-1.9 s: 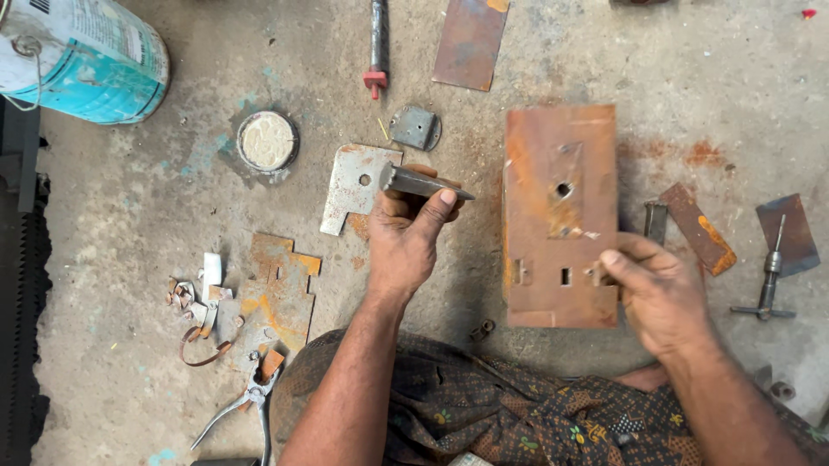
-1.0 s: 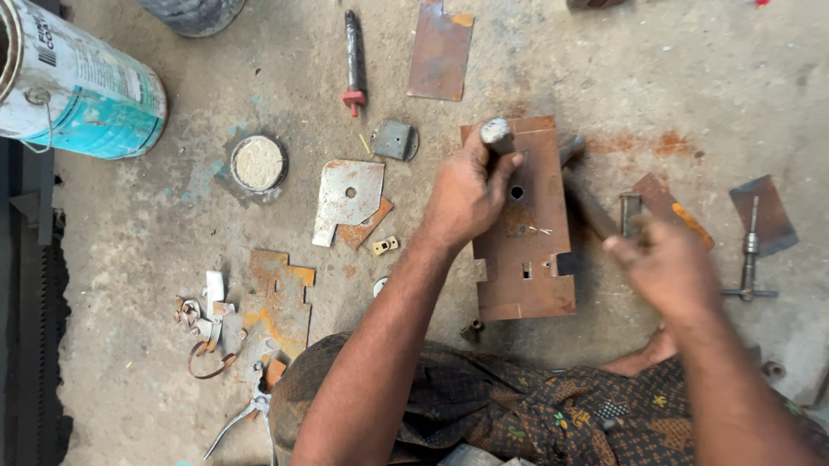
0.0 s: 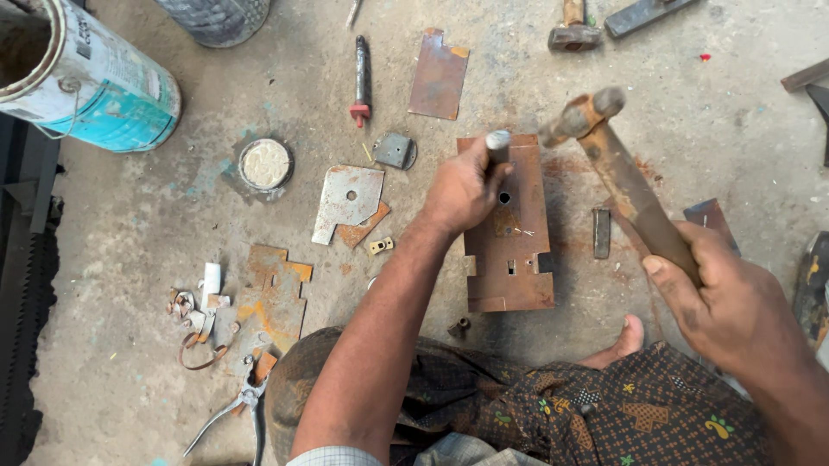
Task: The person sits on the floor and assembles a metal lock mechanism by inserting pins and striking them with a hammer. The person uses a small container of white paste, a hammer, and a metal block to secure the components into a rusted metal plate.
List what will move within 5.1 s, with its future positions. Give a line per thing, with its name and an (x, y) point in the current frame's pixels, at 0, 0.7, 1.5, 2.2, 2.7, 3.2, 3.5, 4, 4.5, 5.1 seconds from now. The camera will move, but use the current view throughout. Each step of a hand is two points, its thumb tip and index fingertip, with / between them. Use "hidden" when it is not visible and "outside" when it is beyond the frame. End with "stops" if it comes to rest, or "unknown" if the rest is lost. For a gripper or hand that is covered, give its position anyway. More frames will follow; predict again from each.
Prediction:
large rusted metal lock plate: (506, 223) (506, 223) (506, 223) (577, 167) (508, 217) (500, 220) stops
steel chisel punch: (497, 149) (509, 153) (486, 157) (492, 178) (450, 206) (443, 200) (485, 208) (488, 206) (492, 199) (509, 192)
ball-peen hammer with wooden handle: (635, 201) (752, 298) (595, 196) (655, 204) (596, 202) (580, 217) (579, 216) (611, 215) (649, 284) (675, 250)
left hand: (507, 166)/(502, 143) (512, 171)/(506, 144) (498, 169)/(487, 151) (514, 195)/(511, 187) (469, 218)/(460, 213) (469, 211)/(462, 210) (503, 220)/(496, 210) (504, 219)/(494, 205) (504, 211)/(495, 197) (507, 211)/(500, 190)
right hand: (650, 268)/(671, 240) (686, 249)/(710, 220) (561, 241)/(580, 233) (611, 220)/(636, 206) (561, 237)/(580, 224) (545, 242)/(564, 229) (543, 244)/(563, 230) (577, 254)/(593, 246) (656, 355)/(673, 324) (691, 309)/(722, 273)

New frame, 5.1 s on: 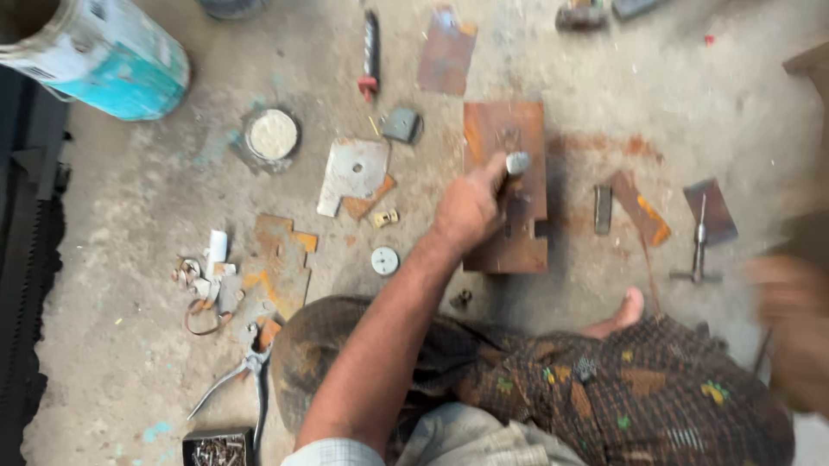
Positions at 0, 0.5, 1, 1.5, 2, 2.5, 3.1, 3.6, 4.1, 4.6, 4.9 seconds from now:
large rusted metal lock plate: (508, 188) (508, 188) (508, 188) (499, 191) (497, 192) (496, 189) (592, 130) (540, 191) (533, 182) (534, 189) (536, 196)
steel chisel punch: (513, 170) (493, 157) (428, 225) (422, 232) (416, 231) (412, 226) (419, 226) hidden hidden hidden hidden
ball-peen hammer with wooden handle: (683, 217) (710, 192) (568, 184) (564, 193) stops
left hand: (511, 189)/(504, 168) (499, 177)/(492, 149) (422, 239)/(418, 238) (418, 243)/(407, 236) (420, 248)/(403, 235) (421, 242)/(400, 233) (430, 236)/(404, 225) (430, 196)/(444, 199) (449, 223)/(446, 204) (454, 214)/(453, 196) (453, 206)/(450, 188)
right hand: (691, 279)/(722, 244) (673, 253)/(702, 234) (566, 222)/(582, 206) (524, 225)/(527, 206) (517, 226)/(516, 209) (511, 215)/(509, 206) (610, 170)/(607, 156) (552, 231)/(544, 219) (554, 228)/(559, 212) (553, 244)/(572, 230) (691, 182)/(701, 186)

